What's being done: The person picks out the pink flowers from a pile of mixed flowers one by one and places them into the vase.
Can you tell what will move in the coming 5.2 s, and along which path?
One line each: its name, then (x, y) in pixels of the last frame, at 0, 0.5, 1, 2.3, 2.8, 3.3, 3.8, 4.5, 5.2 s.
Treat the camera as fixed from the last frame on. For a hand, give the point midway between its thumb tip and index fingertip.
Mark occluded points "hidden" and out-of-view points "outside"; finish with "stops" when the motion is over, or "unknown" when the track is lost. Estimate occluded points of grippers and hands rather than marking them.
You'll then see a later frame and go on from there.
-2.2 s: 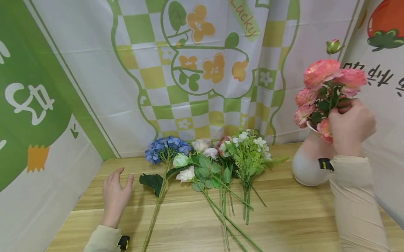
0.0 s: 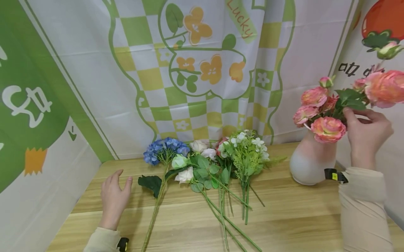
pink peony stem with bud: (372, 91) (374, 92) (376, 94) (375, 103) stops
left hand: (123, 172) (121, 172) (115, 175) (112, 175) (127, 167) (143, 159) (156, 153) (196, 151) (212, 163)
right hand: (340, 108) (340, 109) (342, 112) (336, 123) (348, 120) (303, 118) (256, 128) (244, 135) (247, 135)

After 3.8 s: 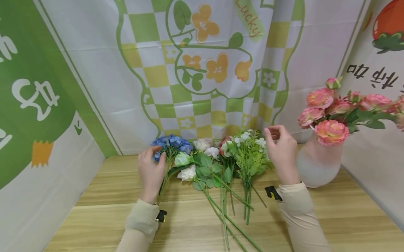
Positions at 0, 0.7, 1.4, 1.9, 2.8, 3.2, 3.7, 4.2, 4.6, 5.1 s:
left hand: (160, 150) (199, 149) (215, 161) (215, 166) (211, 168) (209, 167) (213, 158) (214, 152) (211, 155) (209, 155)
right hand: (260, 128) (248, 134) (251, 135) (252, 135) (248, 137) (249, 137) (248, 138) (250, 137) stops

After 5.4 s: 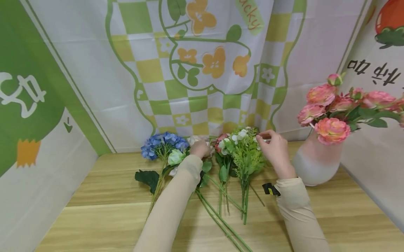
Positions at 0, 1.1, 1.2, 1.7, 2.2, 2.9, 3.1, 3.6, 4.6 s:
pale lilac-white rose: (208, 148) (205, 147) (203, 147) (197, 151) stops
coral-pink rose: (221, 143) (221, 143) (221, 143) (221, 143) (221, 143) (221, 142) (218, 142) (210, 139) (195, 124)
left hand: (203, 150) (195, 150) (193, 149) (209, 147) (215, 150) (216, 155) (211, 153) (204, 147) (196, 132)

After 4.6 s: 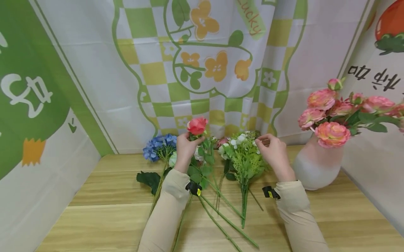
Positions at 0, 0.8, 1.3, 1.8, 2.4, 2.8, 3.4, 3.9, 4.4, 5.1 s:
coral-pink rose: (197, 127) (193, 125) (197, 122) (204, 124) (195, 122) (193, 123) (195, 125) (202, 120) (219, 115) (240, 113)
left hand: (197, 134) (193, 137) (197, 133) (204, 133) (201, 132) (201, 131) (203, 131) (184, 131) (165, 137) (152, 150)
right hand: (251, 139) (241, 137) (221, 134) (216, 136) (210, 143) (211, 144) (214, 143) (221, 141) (235, 137) (259, 134)

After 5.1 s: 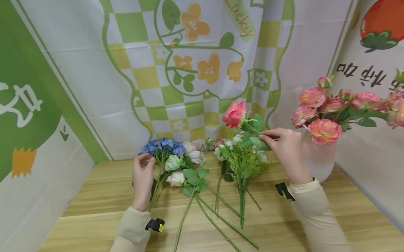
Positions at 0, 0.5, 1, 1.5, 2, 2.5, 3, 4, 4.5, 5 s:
coral-pink rose: (234, 114) (243, 97) (237, 87) (232, 83) (232, 74) (239, 65) (260, 64) (279, 78) (285, 82) (288, 88)
left hand: (147, 155) (134, 162) (128, 170) (123, 174) (122, 176) (117, 178) (118, 178) (115, 178) (105, 181) (104, 182)
right hand: (254, 134) (263, 118) (258, 107) (258, 100) (257, 91) (264, 86) (279, 88) (291, 103) (295, 108) (298, 112)

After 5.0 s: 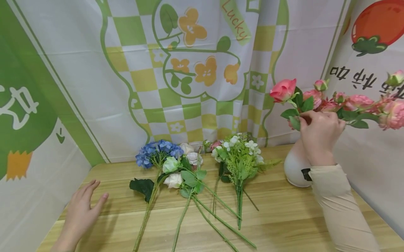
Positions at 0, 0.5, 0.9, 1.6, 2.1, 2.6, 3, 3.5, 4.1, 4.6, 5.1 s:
coral-pink rose: (283, 91) (284, 91) (284, 92) (291, 96) (294, 103) (296, 107) stops
left hand: (101, 185) (102, 186) (101, 186) (101, 185) (101, 185) (101, 185) (102, 184) (119, 173) (149, 163) (174, 163) (202, 168)
right hand: (294, 114) (287, 107) (285, 103) (294, 109) (299, 116) (301, 121) (301, 120) (288, 115) (258, 128) (246, 137) (243, 141)

